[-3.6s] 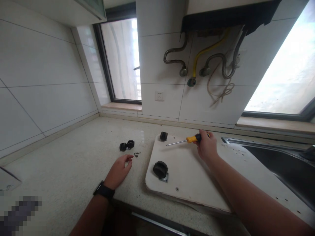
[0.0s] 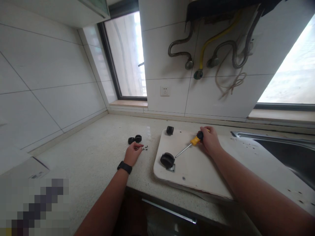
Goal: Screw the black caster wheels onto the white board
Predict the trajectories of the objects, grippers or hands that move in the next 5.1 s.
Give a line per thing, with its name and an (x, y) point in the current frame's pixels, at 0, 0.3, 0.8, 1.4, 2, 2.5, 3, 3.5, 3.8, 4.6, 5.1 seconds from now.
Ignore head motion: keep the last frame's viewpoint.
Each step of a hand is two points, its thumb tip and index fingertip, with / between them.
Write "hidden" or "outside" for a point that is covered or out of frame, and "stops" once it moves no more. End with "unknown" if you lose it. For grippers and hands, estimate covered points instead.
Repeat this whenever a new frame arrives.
yellow and black screwdriver: (194, 142) (194, 141) (204, 135) (233, 192) (251, 209) (260, 222) (252, 215) (235, 177) (214, 151) (192, 144) (177, 143)
small dark screw: (142, 147) (142, 149) (156, 172) (177, 196) (185, 198) (185, 204) (183, 191) (182, 180) (177, 167) (172, 163) (171, 165)
left hand: (143, 145)/(142, 145) (142, 145)/(142, 148) (156, 172)/(150, 166) (170, 194)/(173, 188) (178, 198)/(187, 188) (180, 203)/(191, 192) (179, 198)/(191, 184) (166, 177)/(163, 164) (161, 171)/(156, 156) (160, 178)/(157, 154) (165, 182)/(157, 154)
right hand: (200, 125)/(200, 125) (200, 125)/(200, 125) (215, 117)/(215, 120) (269, 171)/(275, 177) (303, 196)/outside (314, 212)/outside (289, 227)/outside (263, 172)/(278, 165) (230, 140)/(240, 129) (198, 135)/(202, 121) (176, 136)/(171, 120)

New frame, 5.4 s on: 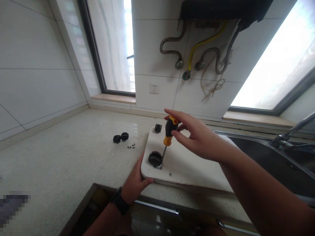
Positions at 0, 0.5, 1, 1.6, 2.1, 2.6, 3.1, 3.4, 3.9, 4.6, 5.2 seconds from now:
right hand: (171, 132)/(162, 111) (172, 130)/(161, 109) (171, 129)/(160, 113) (170, 128)/(164, 117) (171, 128)/(167, 117) (169, 132)/(161, 117) (170, 129)/(161, 113) (164, 132)/(175, 123) (171, 132)/(168, 121) (169, 136)/(164, 120) (172, 137)/(161, 119)

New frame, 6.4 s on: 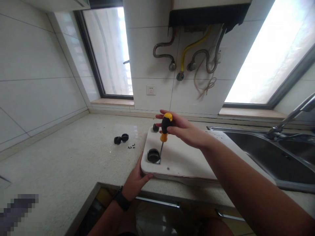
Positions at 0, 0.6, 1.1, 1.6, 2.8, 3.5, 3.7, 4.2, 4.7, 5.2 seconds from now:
right hand: (165, 129)/(158, 112) (163, 124)/(159, 113) (156, 126)/(163, 118) (155, 130)/(172, 123) (159, 132)/(164, 121) (157, 130)/(171, 124) (158, 125)/(166, 118) (156, 128)/(173, 120) (157, 128)/(166, 122) (163, 131)/(157, 120)

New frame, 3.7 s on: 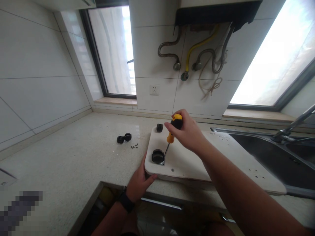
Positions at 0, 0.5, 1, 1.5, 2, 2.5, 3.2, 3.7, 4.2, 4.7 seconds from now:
right hand: (164, 125)/(173, 119) (162, 129)/(179, 121) (163, 129)/(172, 123) (171, 132)/(164, 120) (169, 129)/(164, 117) (161, 127)/(174, 124) (162, 123)/(175, 124) (162, 126)/(179, 124) (169, 132)/(166, 125) (168, 127)/(163, 118)

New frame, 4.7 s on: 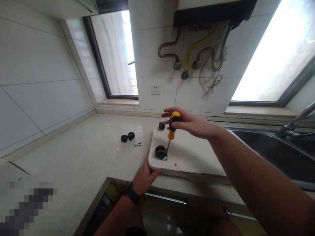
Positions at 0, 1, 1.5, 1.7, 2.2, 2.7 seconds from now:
right hand: (169, 123)/(165, 114) (165, 123)/(170, 122) (168, 130)/(166, 123) (165, 126)/(177, 121) (169, 128)/(171, 123) (170, 126)/(174, 120)

